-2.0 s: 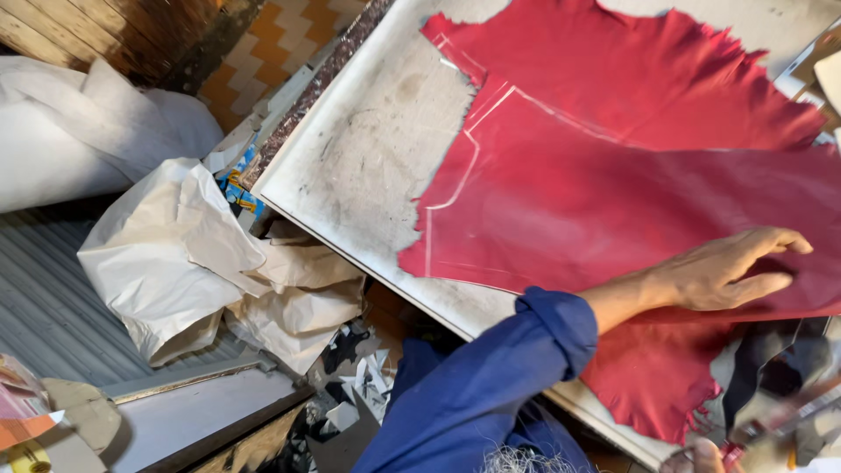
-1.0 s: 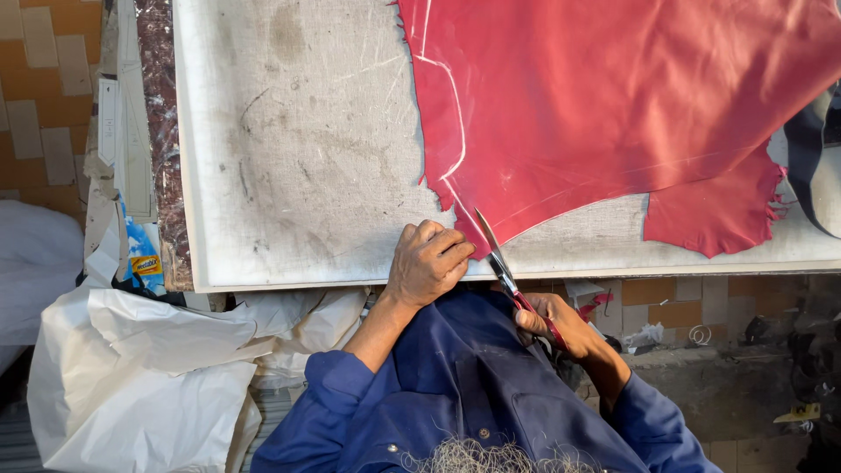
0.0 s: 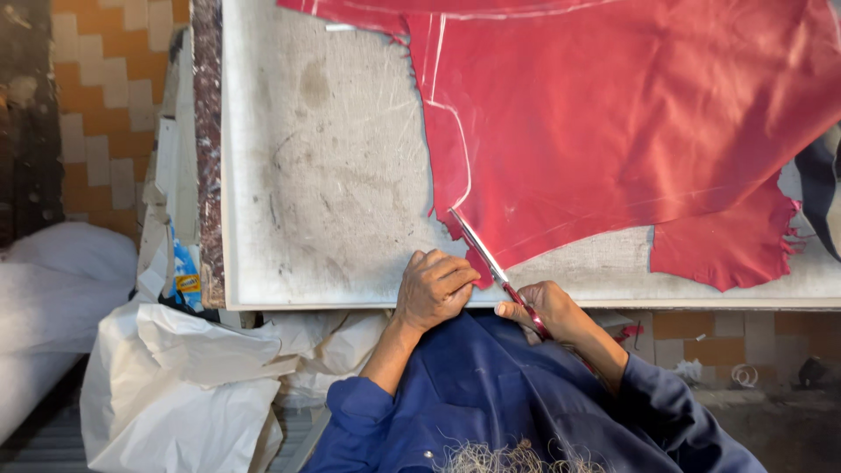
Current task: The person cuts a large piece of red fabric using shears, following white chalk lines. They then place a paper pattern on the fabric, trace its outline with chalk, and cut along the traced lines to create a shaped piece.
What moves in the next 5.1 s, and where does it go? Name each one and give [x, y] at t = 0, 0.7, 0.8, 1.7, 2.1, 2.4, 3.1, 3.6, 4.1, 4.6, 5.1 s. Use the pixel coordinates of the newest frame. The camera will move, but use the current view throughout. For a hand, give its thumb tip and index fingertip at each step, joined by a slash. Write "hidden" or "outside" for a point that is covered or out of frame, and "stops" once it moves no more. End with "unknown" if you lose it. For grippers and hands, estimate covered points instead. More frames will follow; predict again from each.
red-handled shears: [501, 277] [458, 287] [447, 281] [432, 245] [450, 257] [469, 257] [481, 225] [488, 234] [489, 199] [504, 175] [501, 139]
chalk-outlined red fabric panel: [611, 112] [570, 143] [568, 150] [551, 136] [555, 142] [573, 132] [591, 120] [590, 127] [598, 131] [597, 128] [608, 107]
left hand: [469, 283]/[474, 277] [443, 248]/[457, 208] [440, 239]/[456, 209] [439, 213]/[446, 208] [439, 213]/[446, 208] [443, 218]/[449, 212] [443, 224]/[445, 216] [443, 223]/[446, 217] [446, 225]/[448, 220] [454, 235]/[454, 219] [453, 238]/[454, 219]
right hand: [497, 308]/[524, 325] [474, 317]/[454, 349] [454, 313]/[436, 334] [421, 263]/[391, 279] [435, 277]/[425, 302] [452, 283]/[454, 315] [471, 249]/[478, 284] [473, 255]/[493, 288] [476, 221]/[491, 252] [505, 204]/[545, 223] [516, 170]/[561, 171]

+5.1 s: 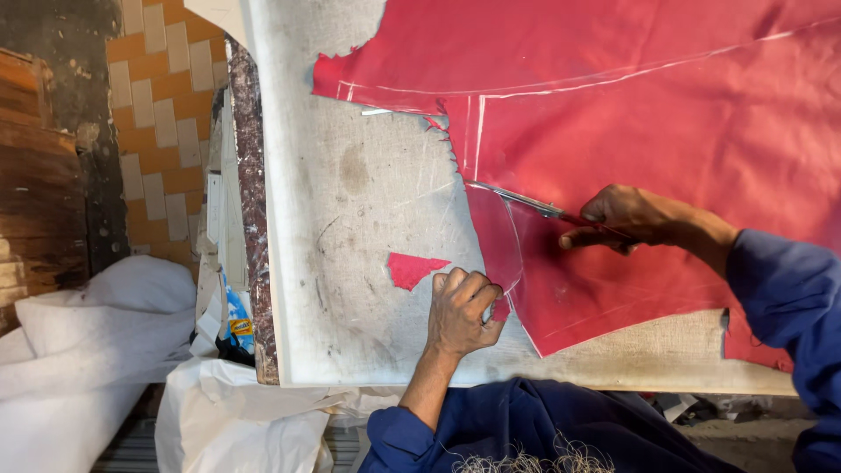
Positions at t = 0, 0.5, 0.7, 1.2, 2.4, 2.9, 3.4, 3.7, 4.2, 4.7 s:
red-handled shears: [548, 210] [541, 217] [538, 273] [480, 228] [472, 190] [521, 209] outside outside outside outside
chalk-outlined red fabric panel: [670, 177] [682, 178] [679, 182] [656, 186] [675, 187] [664, 193] [664, 193] [664, 193] [701, 198] [636, 256]
small red fabric scrap: [411, 269] [411, 269] [411, 269] [411, 269] [411, 269] [408, 284] [405, 298] [413, 296] stops
curved red fabric scrap: [494, 243] [492, 253] [448, 286] [448, 286] [448, 286] [448, 286] [475, 274] [373, 279] [362, 272] [362, 272]
tapered red fabric scrap: hidden hidden hidden hidden [461, 133] [444, 200] [426, 241] [396, 238] [398, 231] [398, 231]
left hand: [499, 313]/[499, 295] [483, 319]/[484, 310] [440, 270]/[431, 274] [465, 182]/[471, 173] [468, 183]/[467, 177] [445, 263]/[440, 256] [438, 307]/[435, 297] [397, 302]/[369, 302] [481, 276]/[466, 287] [429, 305]/[406, 279]
right hand: [566, 245]/[617, 245] [572, 262]/[610, 255] [583, 280]/[565, 322] [478, 262]/[474, 293] [471, 222]/[472, 250] [497, 264]/[509, 267] outside outside outside outside

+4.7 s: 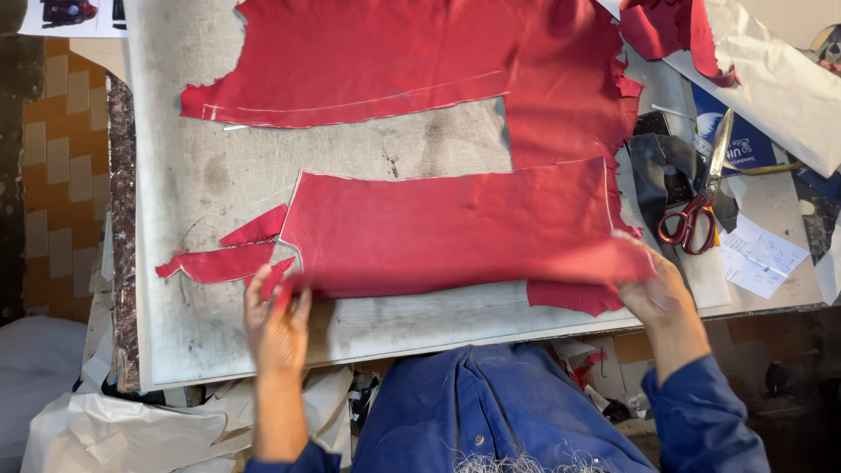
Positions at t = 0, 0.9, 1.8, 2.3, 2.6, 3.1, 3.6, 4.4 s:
chalk-outlined red fabric panel: [453, 230] [473, 222] [454, 222] [468, 222] [468, 222] [468, 222] [452, 222] [359, 245]
small red fabric scrap: [275, 276] [275, 276] [275, 276] [263, 252] [276, 268] hidden hidden hidden
curved red fabric scrap: [221, 264] [221, 264] [221, 264] [189, 265] [201, 266] [219, 468] hidden hidden
left hand: [281, 285]/[265, 267] [415, 246]/[391, 203] [386, 235]/[361, 197] [282, 267]/[254, 232] [270, 260]/[263, 252] [238, 437]/[221, 440] [309, 249]/[273, 261] [213, 228]/[206, 215]
right hand: [629, 240]/[617, 225] [528, 236]/[547, 196] [532, 239]/[554, 197] [574, 270]/[587, 245] [584, 270]/[583, 238] [592, 278]/[590, 248] [585, 264]/[579, 242] [495, 305]/[481, 290]

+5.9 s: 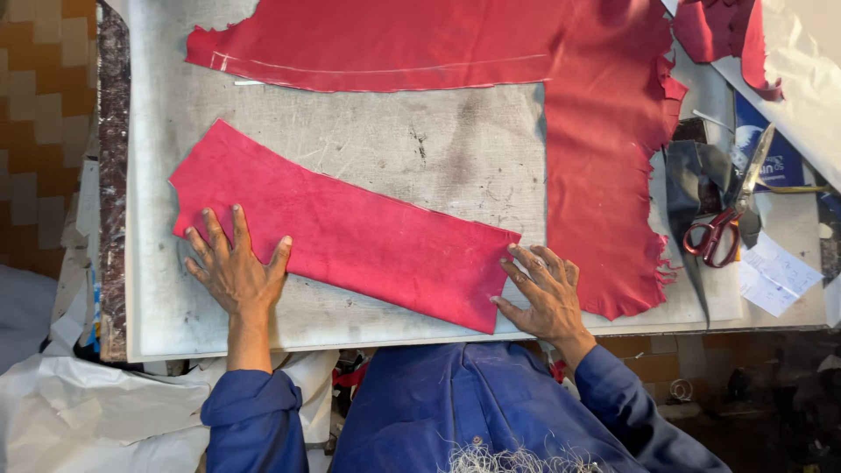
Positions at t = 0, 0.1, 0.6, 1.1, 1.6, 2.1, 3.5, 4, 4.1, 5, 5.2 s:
red-handled shears: [738, 205] [738, 205] [738, 205] [735, 196] [724, 205] [577, 253] [517, 234] [503, 230] [496, 229] [470, 223] [467, 222]
left hand: [294, 236]/[237, 201] [295, 236]/[237, 201] [306, 245]/[256, 214] [513, 272]/[503, 258] [497, 268]/[494, 261] [507, 267]/[501, 261] [505, 273]/[503, 267] stops
right hand: [494, 300]/[501, 262] [494, 300]/[502, 263] [527, 298]/[533, 258] [685, 237]/[710, 232] [700, 240]/[690, 255] [605, 276]/[626, 283] [532, 257]/[551, 261] [517, 249]/[537, 254] [508, 247]/[531, 252] [480, 239]/[518, 237] [480, 238]/[517, 237]

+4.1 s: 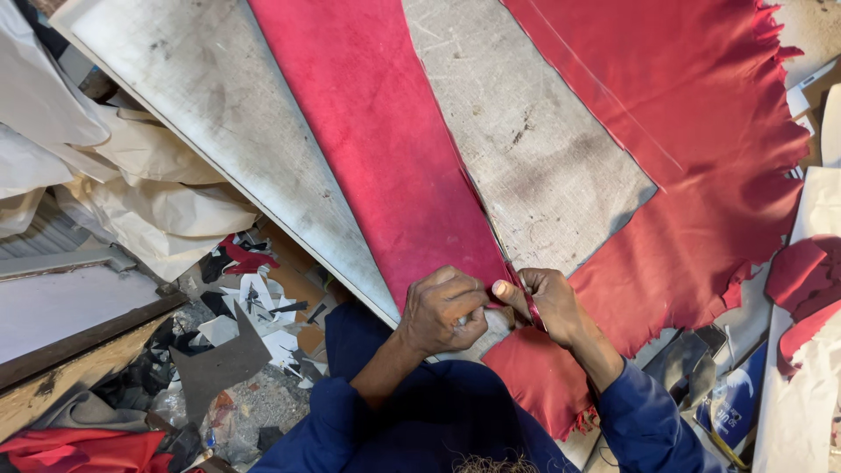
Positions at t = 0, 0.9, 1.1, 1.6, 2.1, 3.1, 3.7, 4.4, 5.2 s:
red-handled shears: [507, 263] [494, 236] [493, 233] [490, 233] [481, 212] [469, 183] [464, 172] [448, 141] [438, 127]
right hand: [496, 285]/[506, 306] [482, 256]/[511, 286] [483, 256]/[510, 285] [482, 253]/[509, 284] [466, 227]/[499, 259] [457, 207]/[494, 240] [453, 196]/[485, 231] [436, 166]/[472, 207] [429, 146]/[453, 186]

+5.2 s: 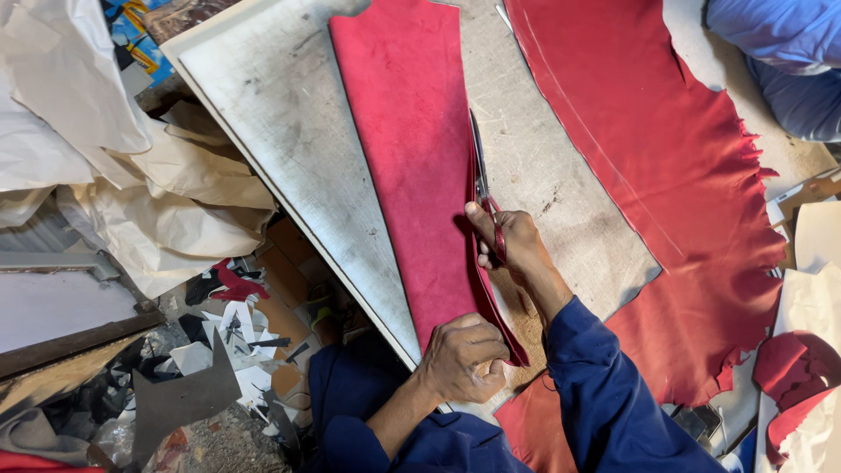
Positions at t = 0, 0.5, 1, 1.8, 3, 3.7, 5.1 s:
red-handled shears: [482, 188] [557, 261] [559, 282] outside outside stops
chalk-outlined red fabric panel: [420, 177] [431, 188] [431, 87] [413, 96] outside stops
large ragged-edged red hide: [690, 197] [690, 197] [690, 197] [690, 197] [690, 197] [691, 220] [429, 229]
long thin red fabric strip: [515, 222] [515, 222] [515, 222] [515, 222] [494, 188] [449, 164] hidden
left hand: [493, 364]/[501, 357] [504, 331]/[507, 322] outside [409, 83]/[402, 43] [520, 294]/[555, 264] [445, 96]/[459, 92] [184, 65]/[168, 30]
right hand: [469, 202]/[483, 242] [540, 301]/[558, 305] [541, 310]/[563, 312] outside outside [547, 450]/outside outside

